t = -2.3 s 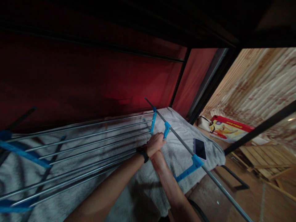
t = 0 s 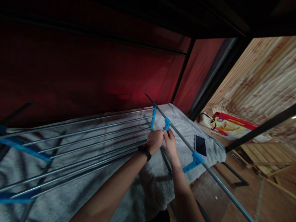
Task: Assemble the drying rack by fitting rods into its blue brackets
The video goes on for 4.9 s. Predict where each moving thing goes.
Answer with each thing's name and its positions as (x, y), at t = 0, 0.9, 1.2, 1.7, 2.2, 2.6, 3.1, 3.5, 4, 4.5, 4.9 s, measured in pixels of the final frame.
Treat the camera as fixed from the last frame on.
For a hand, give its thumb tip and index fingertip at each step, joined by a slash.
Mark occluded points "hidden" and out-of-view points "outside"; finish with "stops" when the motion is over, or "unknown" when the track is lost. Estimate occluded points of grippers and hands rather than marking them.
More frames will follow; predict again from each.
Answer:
metal drying rack with blue brackets: (115, 152) (115, 150) (115, 150) (115, 149) (116, 148) (108, 149) (105, 152) (107, 151) (107, 150) (107, 151) (112, 149)
left hand: (164, 135)/(163, 136) (164, 135)/(161, 136) (163, 135)/(162, 135) (163, 135)/(162, 135) (163, 135)/(162, 135) (162, 136)/(162, 136) (141, 149)/(140, 143) (122, 155)/(115, 154) (122, 156)/(115, 153) (123, 156)/(115, 153) (119, 154)/(113, 152)
right hand: (165, 132)/(163, 130) (165, 134)/(163, 129) (165, 135)/(163, 129) (164, 135)/(162, 129) (164, 136)/(162, 130) (163, 138)/(162, 132) (162, 138)/(163, 132) stops

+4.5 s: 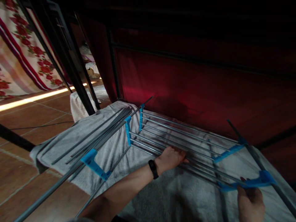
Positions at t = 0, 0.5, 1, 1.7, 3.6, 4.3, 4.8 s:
left hand: (189, 164)/(182, 157) (191, 161)/(183, 155) (168, 98)/(167, 99) (148, 102)/(147, 108) stops
right hand: (238, 185)/(243, 181) (235, 184)/(241, 181) (222, 183)/(226, 173) (164, 125)/(162, 120) (164, 119)/(162, 118) (162, 119)/(161, 118) (161, 119)/(164, 117)

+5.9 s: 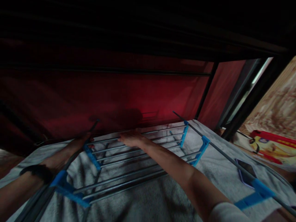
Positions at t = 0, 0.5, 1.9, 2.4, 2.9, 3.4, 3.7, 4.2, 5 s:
metal drying rack with blue brackets: (146, 164) (141, 166) (150, 163) (151, 162) (150, 165) (145, 168) stops
right hand: (119, 140)/(123, 140) (120, 142)/(124, 139) (133, 137)/(135, 133) (133, 137)/(138, 134) (147, 141)/(144, 131) (176, 165)/(171, 160) (174, 168)/(172, 160) (177, 176)/(173, 163) (173, 208)/(166, 205)

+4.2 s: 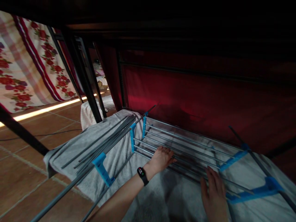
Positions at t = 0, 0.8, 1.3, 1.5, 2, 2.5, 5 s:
left hand: (176, 162)/(171, 157) (177, 161)/(171, 157) (184, 166)/(183, 161) (186, 165)/(182, 162) (186, 165)/(182, 162) (185, 165)/(183, 162) (111, 142)/(107, 142)
right hand: (201, 183)/(203, 170) (184, 205)/(178, 197) (190, 205)/(186, 192) (212, 204)/(209, 191) (211, 178)/(217, 176) (212, 178)/(218, 178) unknown

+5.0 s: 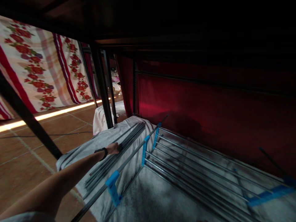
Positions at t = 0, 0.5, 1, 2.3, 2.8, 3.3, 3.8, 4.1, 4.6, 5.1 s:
silver metal rod: (116, 147) (116, 140) (152, 123) (234, 172) (202, 209) (188, 206) (202, 213) (189, 206) (192, 205) (192, 199)
left hand: (121, 150)/(117, 151) (125, 140)/(118, 142) (153, 128)/(149, 130) (250, 184)/(233, 180) (193, 210)/(186, 207) (183, 207)/(180, 204) (194, 212)/(193, 211) (188, 210)/(186, 210) (191, 209)/(194, 207) (188, 202)/(190, 198)

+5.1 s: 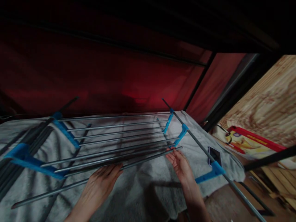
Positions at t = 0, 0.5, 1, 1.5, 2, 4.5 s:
silver metal rod: (121, 168) (125, 174) (129, 175) (128, 179) (129, 175) (135, 160)
left hand: (119, 174)/(122, 167) (123, 179)/(126, 173) (128, 179)/(130, 176) (130, 180)/(132, 178) (123, 180)/(126, 175) (110, 168)/(115, 160)
right hand: (174, 151)/(173, 150) (171, 155)/(171, 154) (167, 161)/(168, 163) (167, 164)/(168, 163) (170, 164)/(171, 164) (174, 156)/(174, 155)

